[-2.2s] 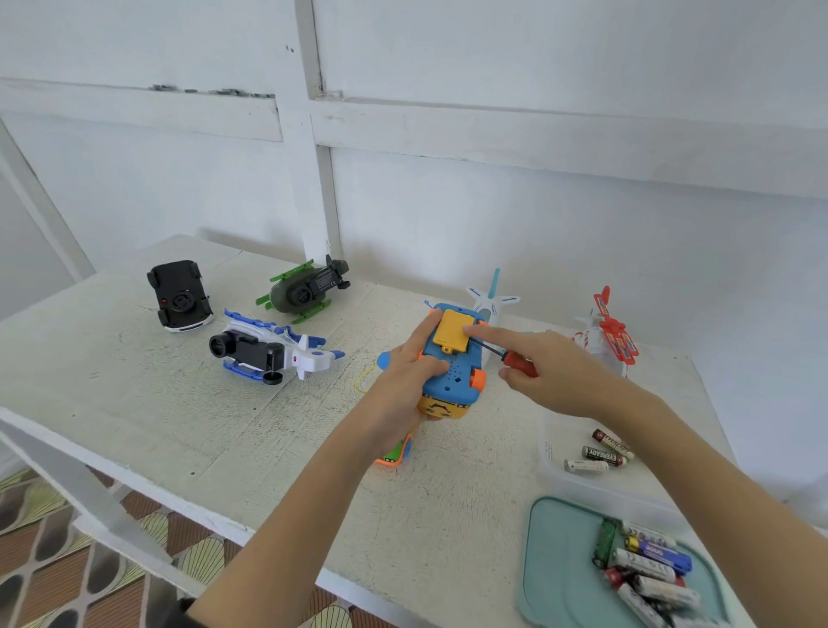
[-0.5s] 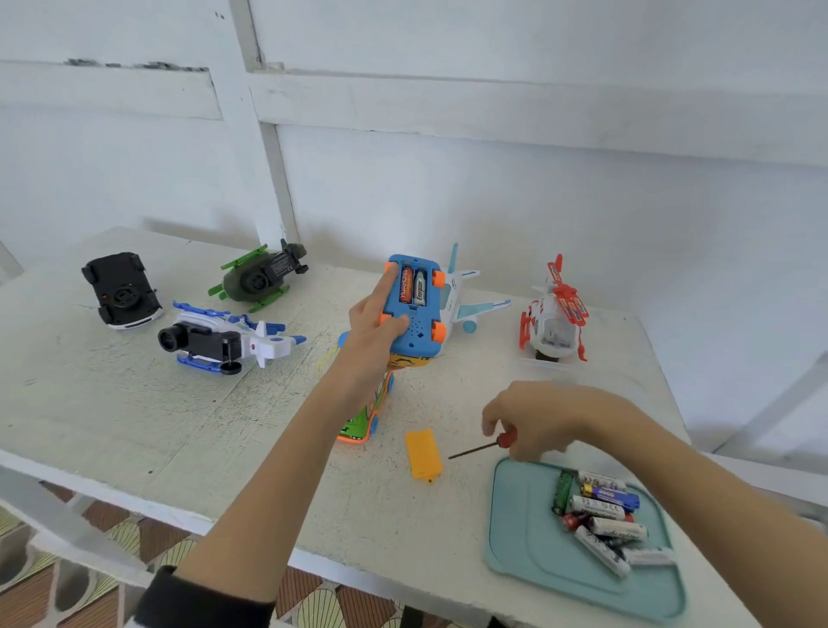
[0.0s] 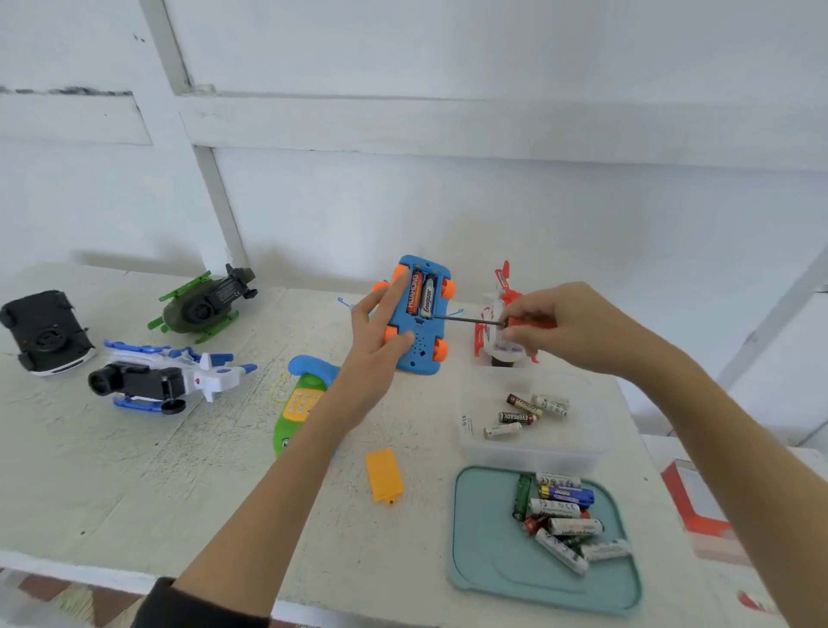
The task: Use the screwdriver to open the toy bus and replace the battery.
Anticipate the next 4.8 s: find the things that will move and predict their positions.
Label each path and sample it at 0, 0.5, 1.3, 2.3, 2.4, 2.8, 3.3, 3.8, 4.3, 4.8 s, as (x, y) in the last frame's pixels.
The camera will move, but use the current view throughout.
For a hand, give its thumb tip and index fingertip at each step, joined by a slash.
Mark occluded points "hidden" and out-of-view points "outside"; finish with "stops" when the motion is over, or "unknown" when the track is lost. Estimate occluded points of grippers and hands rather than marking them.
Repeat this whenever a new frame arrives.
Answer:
yellow and blue toy phone bus: (417, 315) (459, 322) (498, 336) (497, 322) (498, 321) (493, 330) (490, 306) (482, 294) (489, 315) (501, 335)
red-handled screwdriver: (498, 322) (543, 303) (611, 329) (586, 308) (580, 306) (577, 307) (545, 328) (542, 323) (567, 293) (578, 314)
black and silver battery: (427, 295) (468, 308) (504, 337) (507, 425) stops
orange battery: (415, 293) (460, 302) hidden (498, 301) (498, 301) (498, 311) (487, 284) (476, 271) (490, 298) (514, 366)
left hand: (400, 334)/(401, 269) (440, 339)/(455, 281) (477, 349)/(528, 308) (473, 336)/(501, 282) (473, 334)/(500, 278) (467, 343)/(499, 290) (465, 322)/(485, 261) (464, 309)/(465, 250) (463, 329)/(490, 272) (481, 348)/(532, 302)
right hand: (503, 330)/(499, 334) (544, 302)/(543, 313) (623, 334)/(657, 341) (585, 307)/(591, 325) (580, 305)/(587, 321) (584, 305)/(588, 321) (549, 330)/(561, 347) (540, 325)/(547, 346) (564, 296)/(575, 295) (579, 314)/(584, 312)

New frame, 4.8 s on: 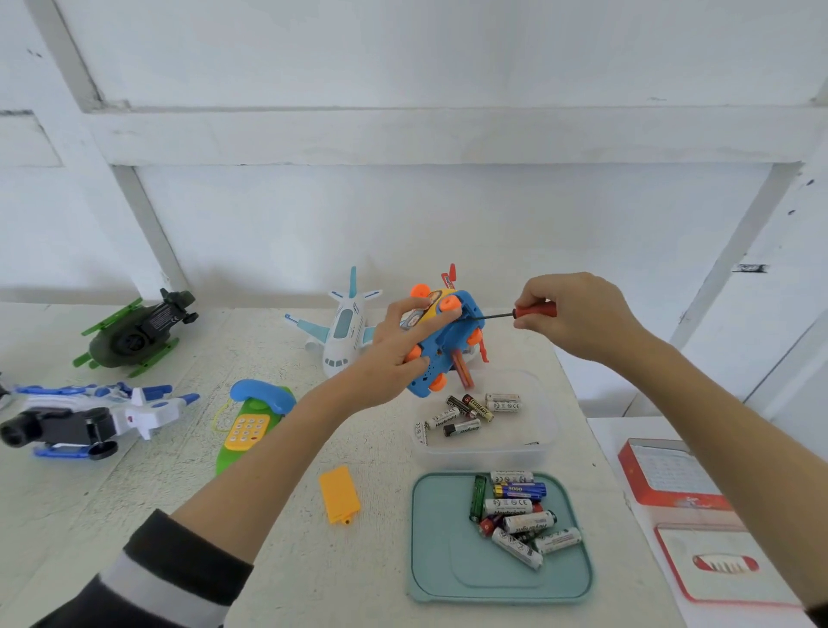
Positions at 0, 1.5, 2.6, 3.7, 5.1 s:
yellow and blue toy phone bus: (442, 341) (270, 376) (398, 344) (381, 352) (436, 355)
red-handled screwdriver: (514, 313) (363, 547) stops
orange battery: (462, 369) (473, 442) stops
white Maxlight battery: (507, 506) hidden hidden (388, 332) (443, 336)
left hand: (425, 355)/(468, 306) (258, 403)/(234, 343) (386, 371)/(376, 306) (371, 373)/(358, 313) (421, 379)/(416, 320)
right hand: (515, 313)/(520, 310) (371, 541)/(358, 535) (488, 514)/(475, 498) (390, 307)/(399, 307) (510, 541)/(494, 520)

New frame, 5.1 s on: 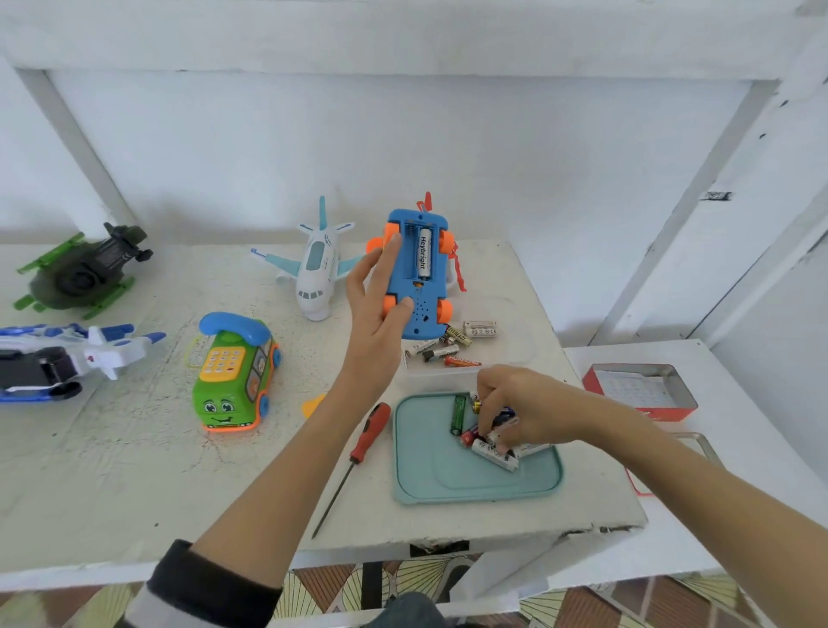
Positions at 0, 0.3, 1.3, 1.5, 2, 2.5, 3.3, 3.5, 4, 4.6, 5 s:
yellow and blue toy phone bus: (417, 274) (399, 273) (339, 261) (336, 257) (334, 253) (339, 260) (252, 265) (192, 278) (169, 305) (165, 287) (233, 281)
yellow battery cover: (313, 407) (313, 407) (313, 407) (313, 407) (313, 407) (313, 407) (313, 407) (313, 407) (312, 424) (291, 331) (228, 258)
white Maxlight battery: (424, 253) (406, 250) (341, 224) (340, 221) (337, 218) (307, 224) (251, 235) (188, 249) (166, 274) (163, 257) (227, 248)
white Maxlight battery: (502, 434) (462, 401) (322, 239) (322, 229) (314, 226) (329, 225) (211, 236) (139, 254) (113, 287) (109, 264) (184, 250)
left hand: (402, 300)/(396, 238) (386, 298)/(376, 236) (330, 284)/(305, 222) (327, 279)/(305, 216) (325, 278)/(298, 210) (330, 287)/(319, 217) (251, 300)/(204, 230) (196, 317)/(135, 243) (174, 343)/(110, 273) (173, 324)/(105, 250) (231, 314)/(183, 247)
right hand: (490, 448)/(474, 432) (461, 411)/(454, 402) (339, 244)/(342, 241) (332, 251)/(354, 247) (336, 244)/(334, 242) (348, 251)/(343, 235) (311, 265)/(297, 251) (314, 353)/(297, 347) (309, 436)/(311, 407) (316, 331)/(299, 318) (271, 278)/(250, 251)

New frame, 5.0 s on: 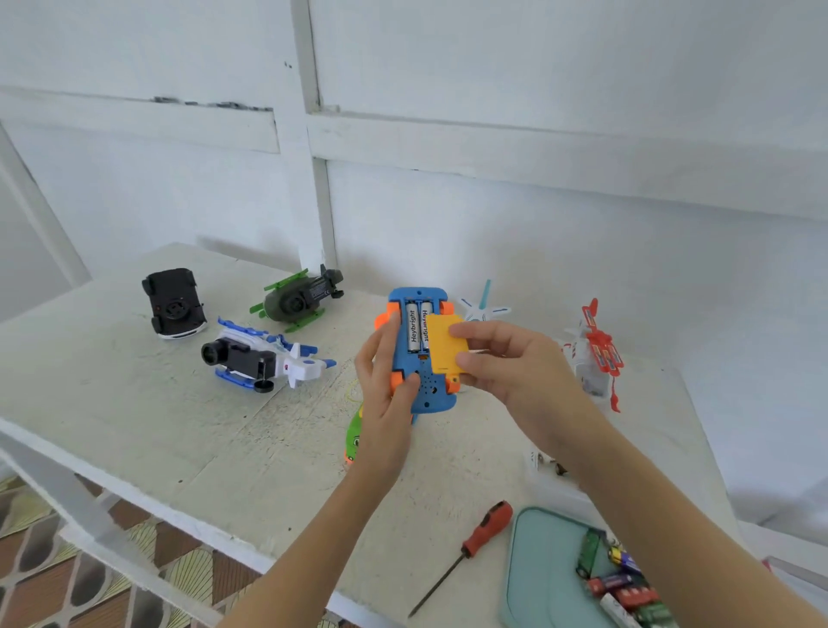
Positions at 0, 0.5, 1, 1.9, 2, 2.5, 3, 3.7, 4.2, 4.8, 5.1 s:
yellow and blue toy phone bus: (422, 350) (433, 350) (435, 352) (432, 357) (432, 358) (433, 362) (428, 354) (439, 373) (434, 359) stops
yellow battery cover: (446, 343) (434, 324) (438, 327) (432, 331) (432, 332) (434, 338) (429, 334) (443, 354) (437, 339) stops
red-handled screwdriver: (464, 554) (464, 554) (464, 554) (464, 554) (464, 554) (464, 554) (464, 554) (463, 544) (491, 386) (518, 379) (519, 380)
left hand: (411, 376)/(397, 314) (422, 374)/(410, 310) (426, 379)/(413, 316) (420, 376)/(409, 316) (422, 376)/(409, 316) (423, 385)/(415, 321) (416, 377)/(407, 314) (428, 396)/(421, 337) (422, 383)/(414, 318) (420, 374)/(412, 315) (423, 372)/(415, 312)
right hand: (456, 358)/(449, 332) (444, 333)/(441, 308) (449, 332)/(446, 309) (437, 352)/(435, 313) (434, 354)/(436, 313) (434, 361)/(436, 331) (472, 406)/(463, 401) (478, 539)/(467, 528) (509, 408)/(501, 396) (524, 385)/(522, 384) (525, 385)/(523, 387)

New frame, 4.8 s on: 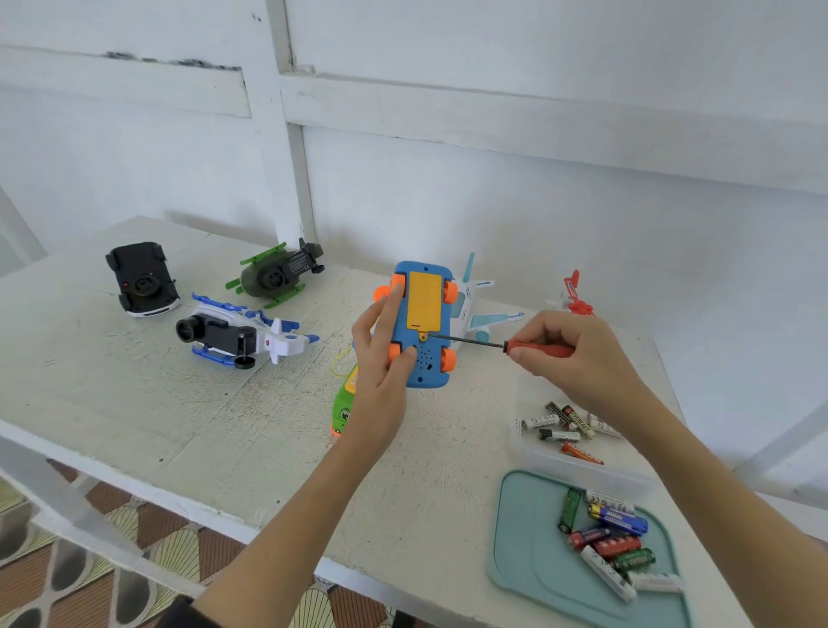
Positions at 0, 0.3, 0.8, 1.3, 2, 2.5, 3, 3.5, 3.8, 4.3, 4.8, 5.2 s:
yellow and blue toy phone bus: (422, 324) (423, 323) (427, 324) (432, 335) (436, 334) (430, 331) (432, 339) (434, 339) (439, 341) (437, 338) (409, 328) (372, 342)
yellow battery cover: (424, 302) (426, 301) (432, 302) (452, 321) (452, 318) (442, 314) (443, 321) (444, 321) (449, 324) (445, 319) (416, 309) (376, 321)
red-handled screwdriver: (506, 346) (507, 347) (513, 347) (515, 339) (515, 335) (510, 323) (504, 334) (505, 327) (507, 331) (506, 327) (497, 360) (469, 455)
left hand: (407, 344)/(398, 284) (411, 342)/(402, 281) (415, 344)/(408, 284) (431, 358)/(440, 293) (425, 357)/(435, 291) (424, 352)/(428, 288) (425, 359)/(423, 299) (427, 357)/(424, 298) (430, 360)/(430, 302) (429, 361)/(418, 296) (399, 355)/(380, 289) (360, 369)/(346, 302)
right hand: (512, 352)/(510, 351) (513, 352)/(511, 353) (519, 352)/(518, 354) (511, 314)/(524, 282) (521, 304)/(536, 313) (532, 304)/(540, 280) (509, 290)/(521, 283) (496, 305)/(512, 273) (494, 319)/(519, 312) (519, 316)/(525, 299) (510, 368)/(505, 363) (480, 456)/(467, 444)

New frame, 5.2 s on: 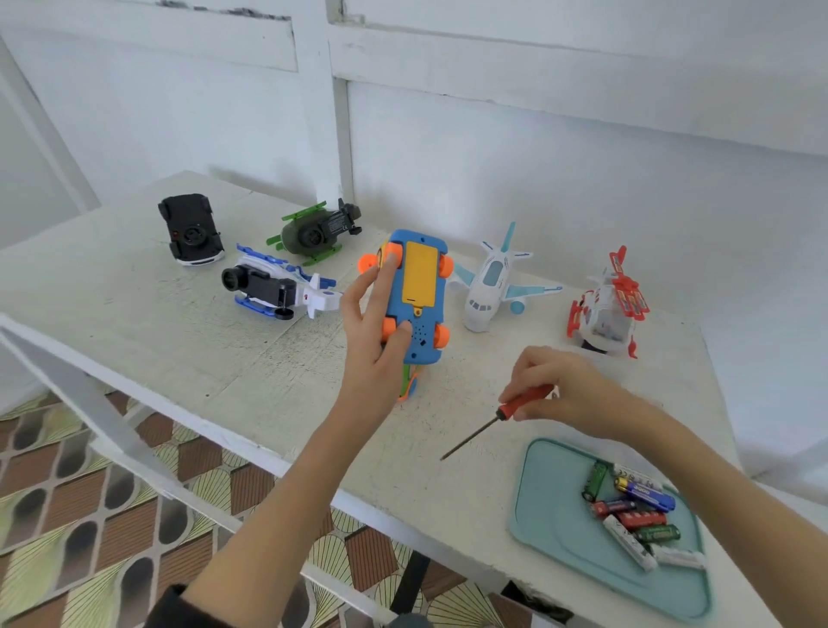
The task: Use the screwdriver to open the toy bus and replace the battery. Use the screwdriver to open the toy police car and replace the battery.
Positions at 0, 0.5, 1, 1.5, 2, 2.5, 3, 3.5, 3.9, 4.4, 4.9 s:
yellow and blue toy phone bus: (414, 295) (404, 314) (416, 320) (458, 321) (403, 270) (346, 199) (378, 216) (389, 249) (392, 247) (376, 235) (376, 235)
yellow battery cover: (419, 274) (412, 293) (424, 299) (466, 300) hidden hidden hidden hidden hidden hidden hidden
red-handled screwdriver: (501, 414) (464, 455) (474, 440) (474, 440) (474, 440) (474, 440) hidden hidden hidden hidden hidden
left hand: (400, 321)/(391, 253) (392, 338)/(387, 274) (403, 345)/(398, 277) (444, 343)/(444, 274) (412, 309)/(348, 226) (352, 223)/(306, 174) (388, 252)/(367, 201) (377, 270)/(382, 225) (380, 263)/(374, 230) (365, 239)/(354, 191) (221, 270)/(209, 245)
right hand: (511, 418)/(498, 405) (469, 452)/(457, 443) (480, 435)/(461, 416) (491, 318)/(481, 275) (410, 246)/(403, 219) (368, 188)/(377, 152) (375, 221)/(407, 180) (381, 259)/(413, 220) (386, 253)/(417, 214) (395, 238)/(415, 209) (248, 256)/(249, 227)

